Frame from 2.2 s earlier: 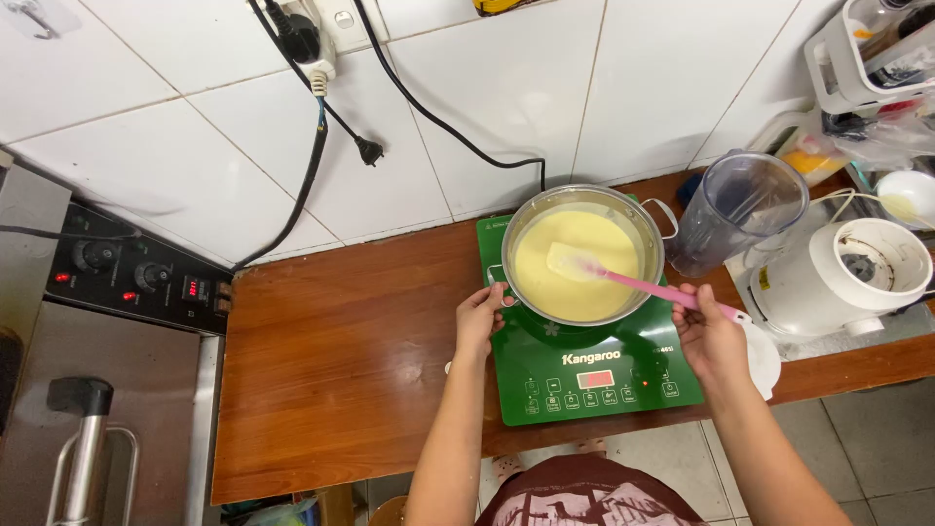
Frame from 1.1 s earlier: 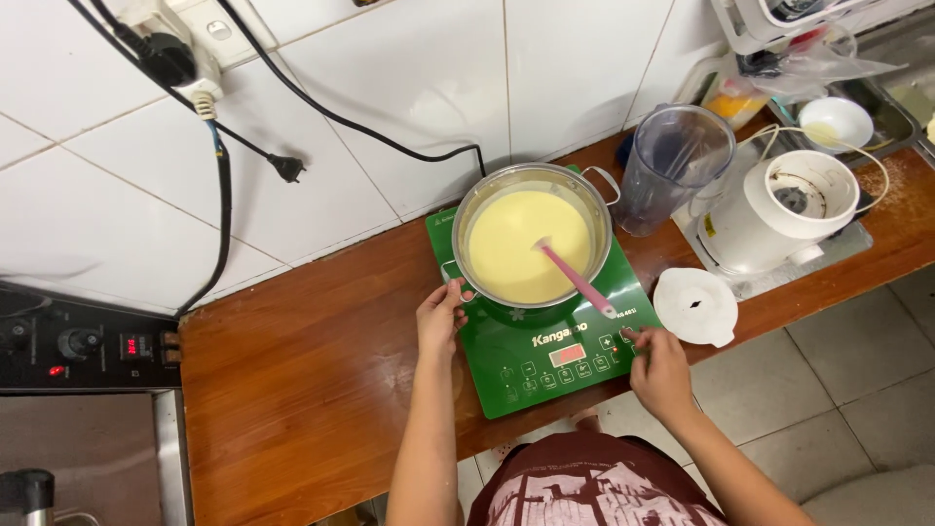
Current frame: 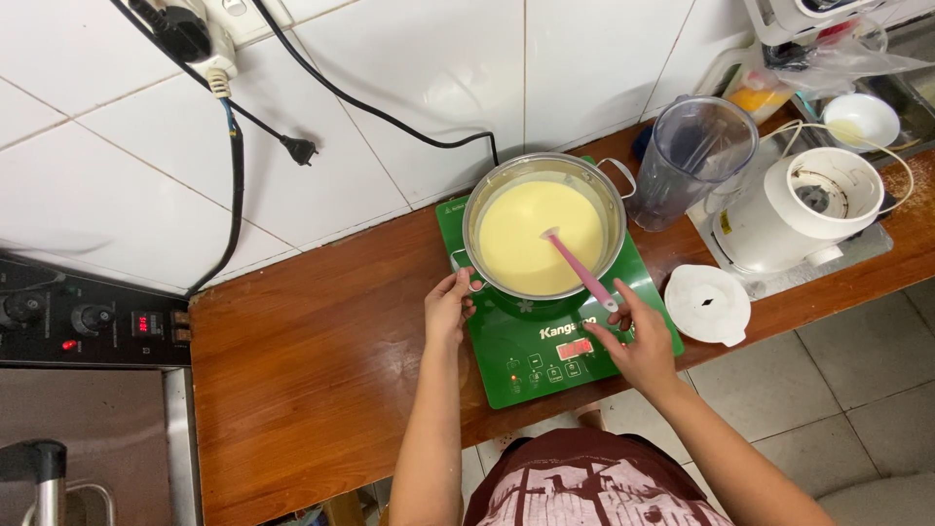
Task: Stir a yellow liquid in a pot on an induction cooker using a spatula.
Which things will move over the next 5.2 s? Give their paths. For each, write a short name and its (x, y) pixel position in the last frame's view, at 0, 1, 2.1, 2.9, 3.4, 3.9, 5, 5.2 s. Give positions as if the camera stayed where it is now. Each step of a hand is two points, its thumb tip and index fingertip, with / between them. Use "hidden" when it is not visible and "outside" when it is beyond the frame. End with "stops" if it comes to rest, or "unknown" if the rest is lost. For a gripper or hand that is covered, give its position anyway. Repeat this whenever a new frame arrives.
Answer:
pink silicone spatula: (577, 267) (554, 276) (537, 279) (564, 273) (566, 261) (559, 166) (570, 249) (567, 249)
right hand: (588, 325)/(618, 278) (560, 290)/(556, 282) (536, 296)/(540, 287) (554, 292)/(561, 294) (566, 262)/(565, 268) (559, 158)/(561, 147) (588, 224)/(587, 233) (584, 243)/(586, 242)

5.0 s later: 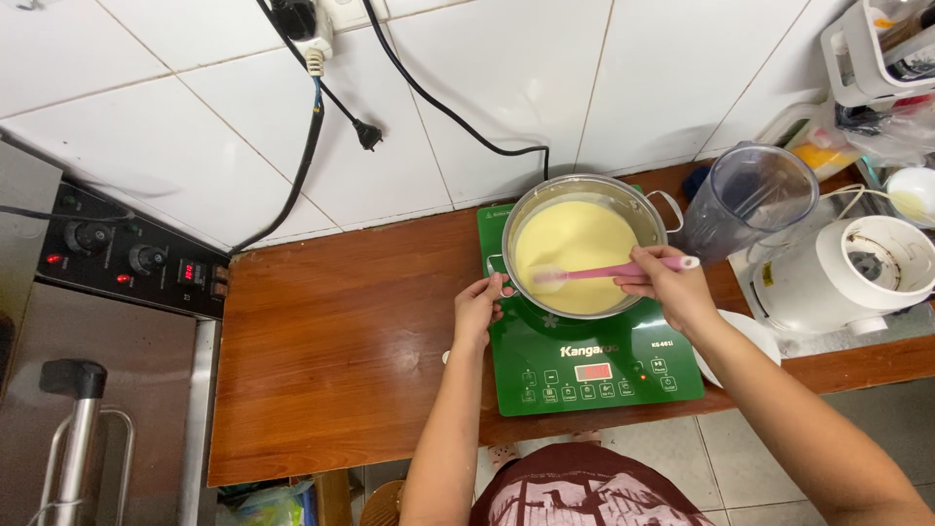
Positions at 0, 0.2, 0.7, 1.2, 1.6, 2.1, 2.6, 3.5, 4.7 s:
pink silicone spatula: (611, 270) (611, 269) (600, 280) (558, 271) (546, 252) (597, 193) (659, 222) (626, 287) (584, 278)
left hand: (498, 275)/(502, 278) (498, 276)/(502, 279) (497, 275)/(501, 278) (497, 274)/(501, 278) (497, 274)/(502, 278) (499, 274)/(503, 278) (499, 275)/(504, 278) (575, 415)/(552, 375) (494, 282)/(506, 297)
right hand: (636, 248)/(632, 257) (632, 265)/(633, 265) (626, 266)/(623, 273) (565, 285)/(557, 286) (537, 261)/(544, 261) (583, 185)/(601, 196) (663, 194)/(666, 209) (640, 315)/(626, 300) (589, 299)/(584, 293)

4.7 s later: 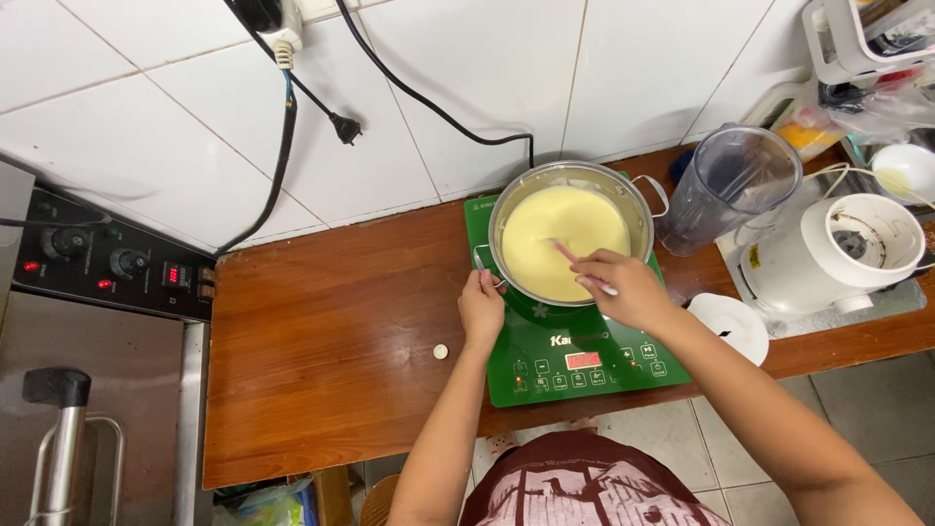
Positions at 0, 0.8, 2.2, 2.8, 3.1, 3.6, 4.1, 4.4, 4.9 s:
pink silicone spatula: (576, 262) (597, 259) (597, 275) (612, 266) (632, 260) (626, 266) (631, 270) stops
right hand: (581, 283)/(575, 277) (593, 276)/(591, 273) (585, 304)/(584, 292) (598, 297)/(599, 282) (629, 284)/(626, 275) (618, 289)/(614, 279) (620, 292)/(616, 282) stops

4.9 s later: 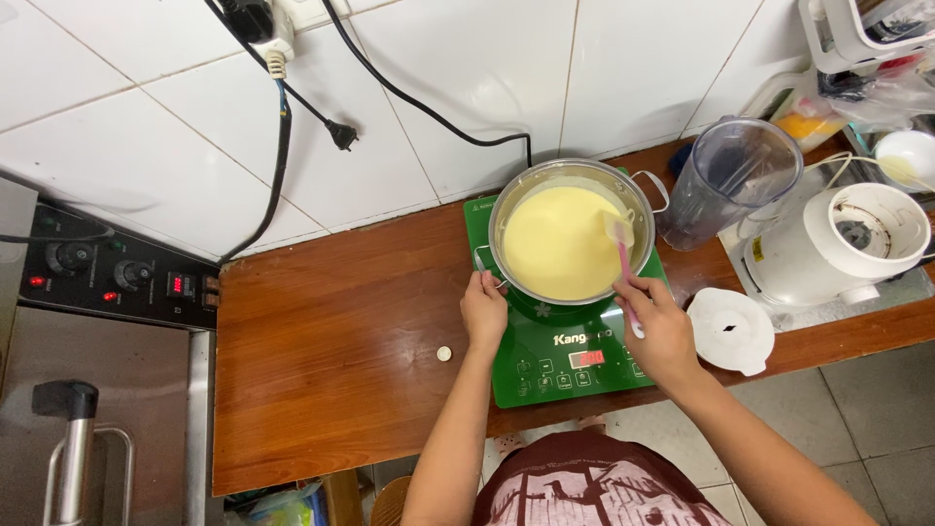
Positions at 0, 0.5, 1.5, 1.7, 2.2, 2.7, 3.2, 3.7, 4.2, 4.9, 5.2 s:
pink silicone spatula: (627, 273) (616, 277) (598, 296) (601, 296) (601, 298) (611, 300) (581, 287) (585, 262) (583, 260) (559, 293) (587, 268)
left hand: (486, 271)/(500, 285) (487, 271)/(500, 286) (514, 228)/(526, 207) (523, 233)/(554, 207) (522, 233)/(554, 206) (484, 224)/(475, 189) (477, 275)/(484, 280) (477, 273)/(487, 280) (477, 274)/(479, 275) (479, 278)/(470, 255) (479, 277)/(472, 255)
right hand: (616, 298)/(614, 288) (609, 304)/(604, 293) (617, 339)/(597, 338) (620, 337)/(600, 338) (621, 340)/(601, 341) (628, 336)/(612, 332) (589, 301)/(585, 298) (580, 281)/(581, 276) (577, 282)/(579, 277) (558, 306)/(553, 304) (577, 287)/(578, 282)

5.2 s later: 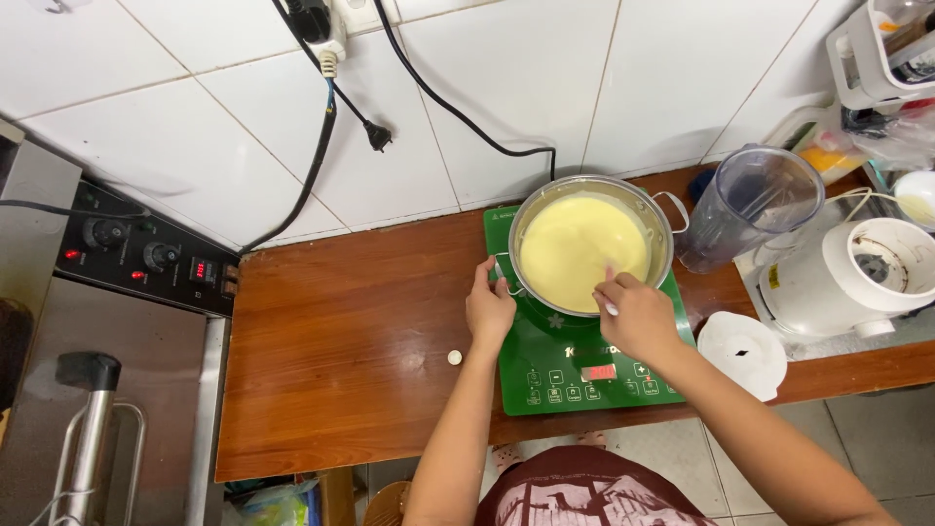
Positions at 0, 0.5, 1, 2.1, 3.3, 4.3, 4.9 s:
pink silicone spatula: (609, 281) (610, 265) (601, 268) (608, 281) (584, 300) (642, 176) (672, 199)
left hand: (501, 282)/(495, 260) (507, 283)/(494, 263) (521, 298)/(492, 263) stops
right hand: (599, 298)/(600, 294) (605, 282)/(604, 277) (600, 286)/(597, 278) (599, 297)/(600, 292) (575, 303)/(574, 301) (647, 167)/(649, 164) (678, 180)/(682, 189)

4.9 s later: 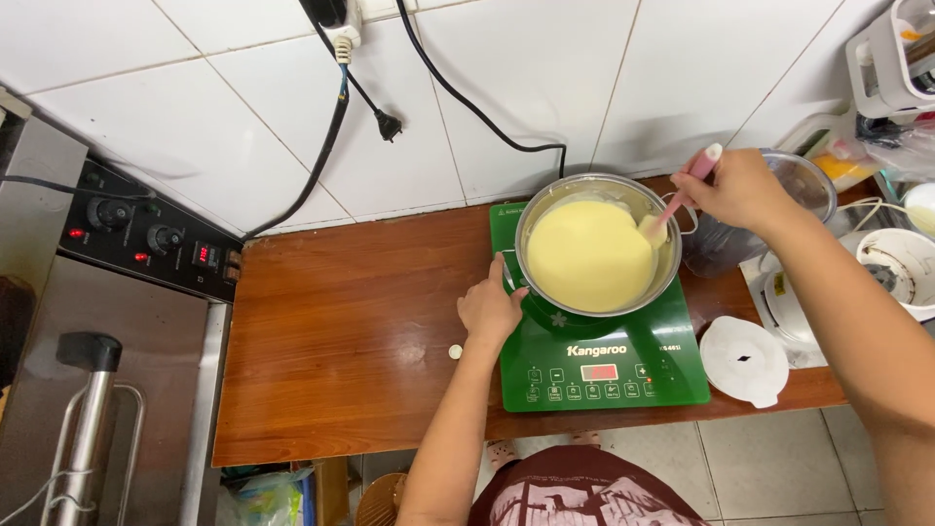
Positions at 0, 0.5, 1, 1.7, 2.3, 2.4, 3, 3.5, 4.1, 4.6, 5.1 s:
pink silicone spatula: (676, 200) (626, 273) (579, 250) (580, 226) (634, 190) (656, 209) (633, 278) (577, 288) (583, 292) (579, 300) (581, 302)
right hand: (683, 181)/(686, 190) (632, 246)/(643, 271) (576, 256)/(573, 260) (555, 237)/(573, 232) (622, 195)/(637, 202) (651, 195)/(664, 210) (638, 286)/(636, 274) (581, 306)/(574, 300) (585, 299)/(578, 294) (577, 310)/(576, 307) (576, 309)/(576, 306)

